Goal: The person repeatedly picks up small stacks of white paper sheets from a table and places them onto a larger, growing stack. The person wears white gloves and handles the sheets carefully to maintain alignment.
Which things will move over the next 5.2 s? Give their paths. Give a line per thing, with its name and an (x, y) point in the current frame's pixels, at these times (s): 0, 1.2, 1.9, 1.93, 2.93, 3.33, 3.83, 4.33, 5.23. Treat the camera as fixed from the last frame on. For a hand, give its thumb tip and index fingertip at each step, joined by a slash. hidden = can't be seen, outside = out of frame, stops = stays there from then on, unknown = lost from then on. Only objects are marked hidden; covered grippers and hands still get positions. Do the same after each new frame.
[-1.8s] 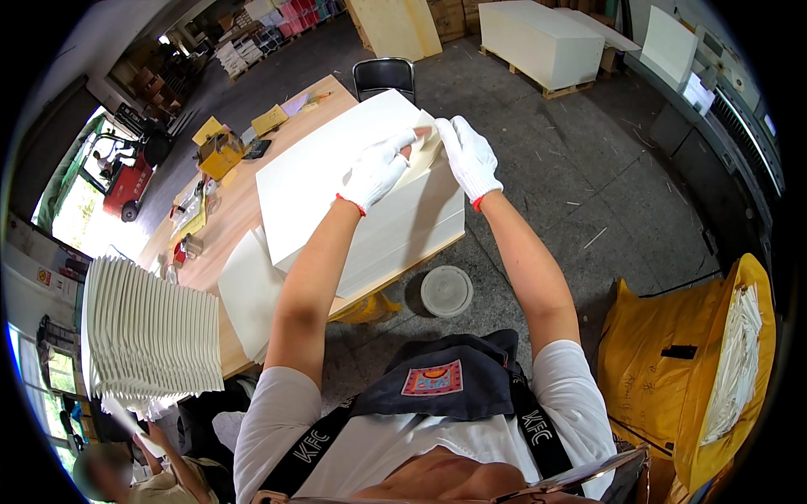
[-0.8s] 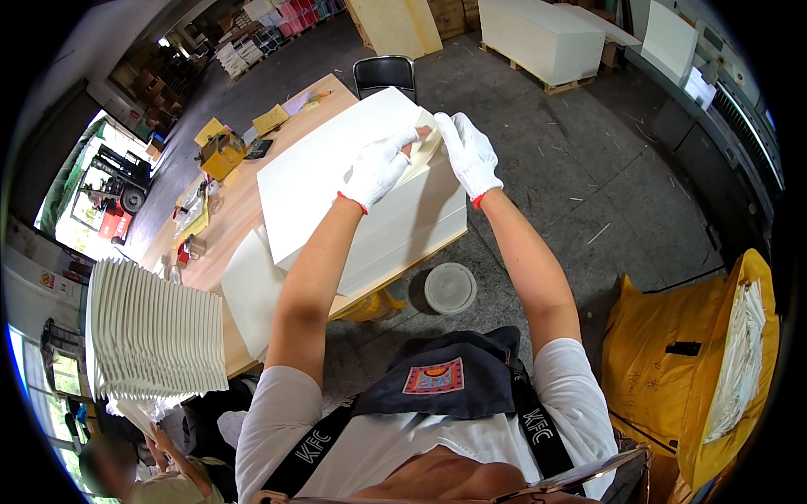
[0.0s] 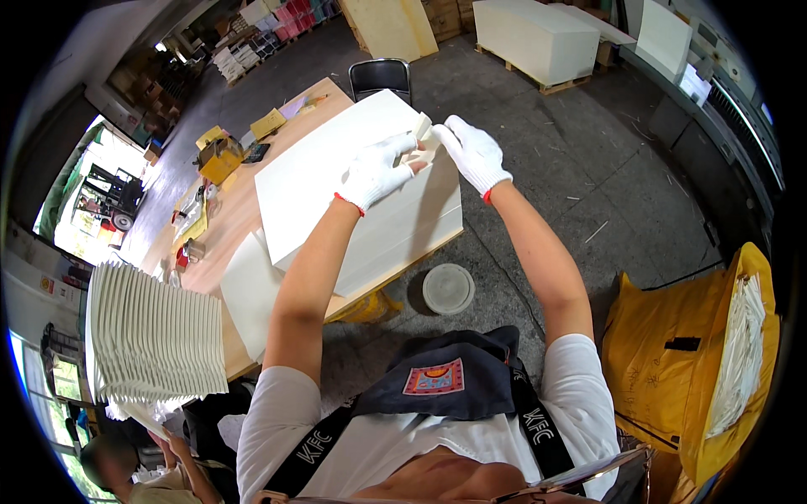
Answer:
left hand: (415, 162)/(417, 152) (413, 150)/(414, 132) (413, 150)/(416, 132) (413, 150)/(417, 132) (415, 155)/(420, 143) (419, 157)/(421, 140) (419, 161)/(420, 143) (418, 166)/(430, 142) (412, 153)/(416, 136)

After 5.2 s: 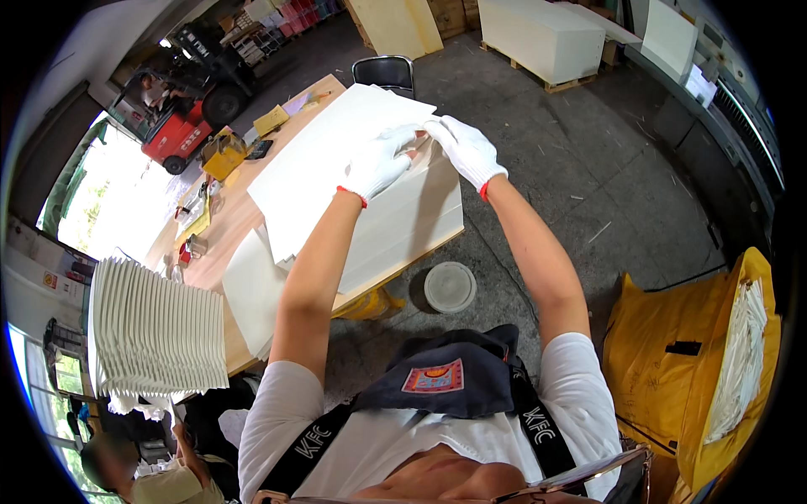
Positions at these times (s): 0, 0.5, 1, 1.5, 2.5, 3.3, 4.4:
right hand: (431, 126)/(436, 132) (439, 125)/(439, 130) (438, 126)/(438, 129) (438, 126)/(440, 134) (439, 125)/(444, 139) (436, 152)/(457, 148) (437, 126)/(437, 128)

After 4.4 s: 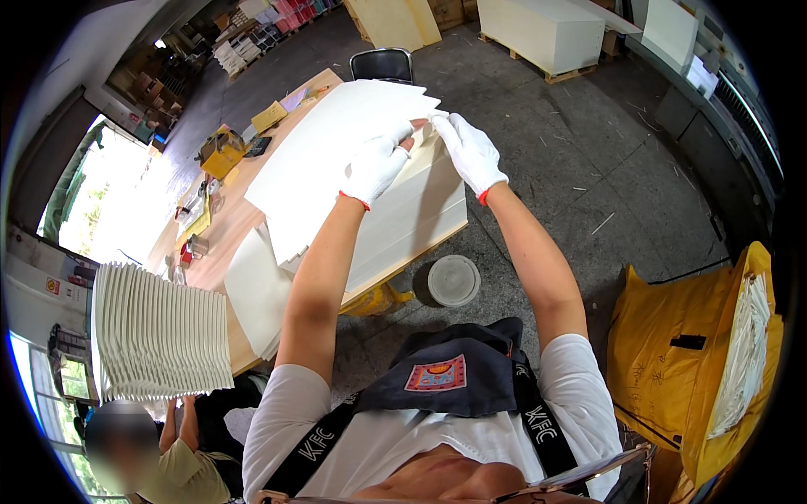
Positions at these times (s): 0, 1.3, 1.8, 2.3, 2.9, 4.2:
fanned batch of white paper sheets: (327, 155) (326, 156) (325, 157) (322, 165) (339, 217) (243, 295)
left hand: (420, 148)/(421, 130) (418, 151)/(423, 136) (420, 161)/(429, 136) (374, 246)/(373, 239) (308, 283)/(339, 256) (276, 329)/(278, 327)
right hand: (440, 120)/(439, 122) (439, 118)/(440, 124) (442, 115)/(440, 134) (378, 159)/(373, 171) (462, 195)/(456, 203) (299, 299)/(309, 300)

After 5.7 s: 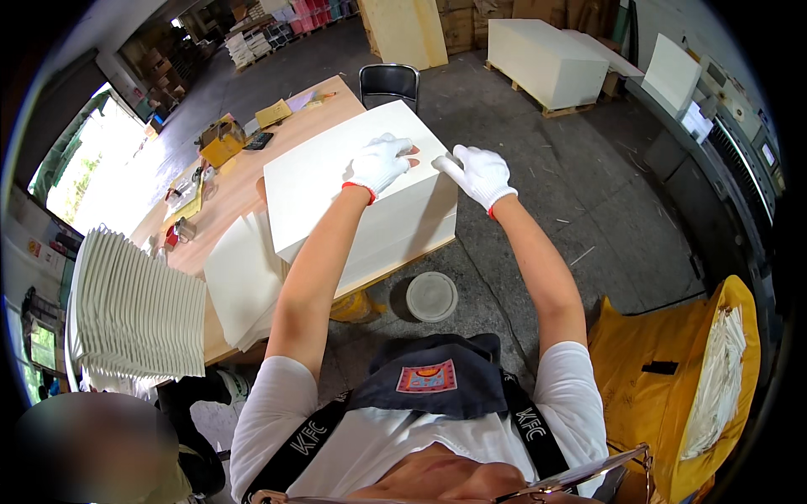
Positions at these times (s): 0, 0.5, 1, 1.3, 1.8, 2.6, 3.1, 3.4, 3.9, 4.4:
left hand: (410, 163)/(411, 153) (411, 165)/(418, 150) (416, 165)/(420, 143) (415, 171)/(423, 154) (412, 164)/(422, 150) (417, 164)/(422, 149) (418, 170)/(423, 153) (417, 169)/(423, 155) (418, 176)/(431, 154) (416, 167)/(424, 148)
right hand: (437, 163)/(462, 164) (439, 132)/(443, 155) (445, 134)/(445, 148) (445, 135)/(444, 147) (445, 136)/(445, 147) (442, 137)/(446, 149) (445, 137)/(447, 149) (444, 138)/(446, 149) (449, 137)/(454, 153) (438, 164)/(456, 161)

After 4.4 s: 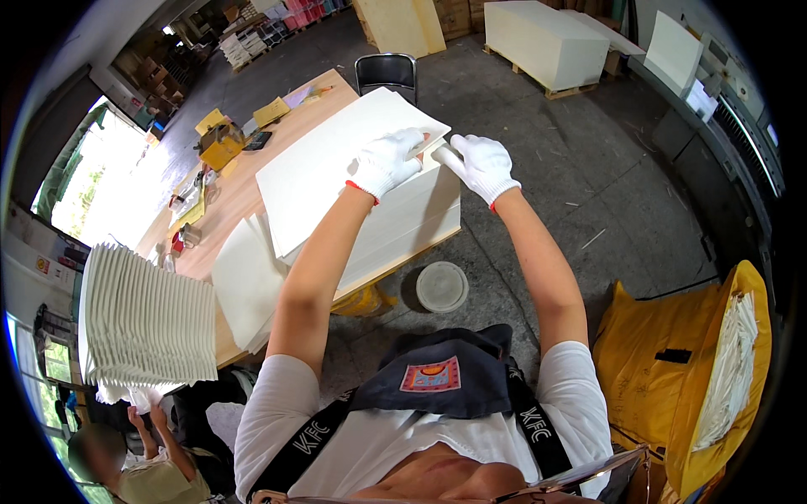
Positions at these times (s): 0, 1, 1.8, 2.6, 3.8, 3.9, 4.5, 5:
right hand: (439, 154)/(459, 150) (445, 129)/(448, 140) stops

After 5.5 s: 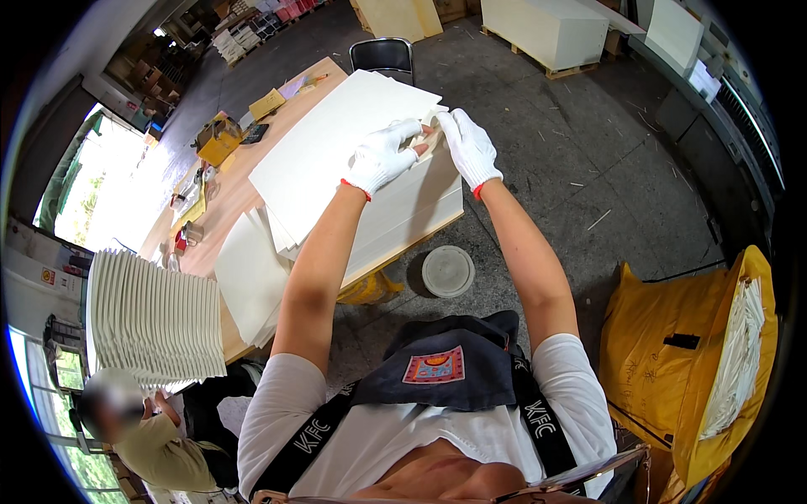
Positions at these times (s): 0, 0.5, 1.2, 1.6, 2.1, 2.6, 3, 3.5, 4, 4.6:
right hand: (442, 115)/(447, 123) (442, 116)/(449, 128) (440, 142)/(458, 140) (434, 133)/(449, 127) (443, 118)/(444, 124) (443, 119)/(444, 121) (442, 121)/(445, 126) (443, 119)/(446, 128) (443, 121)/(449, 132) (418, 122)/(412, 122)

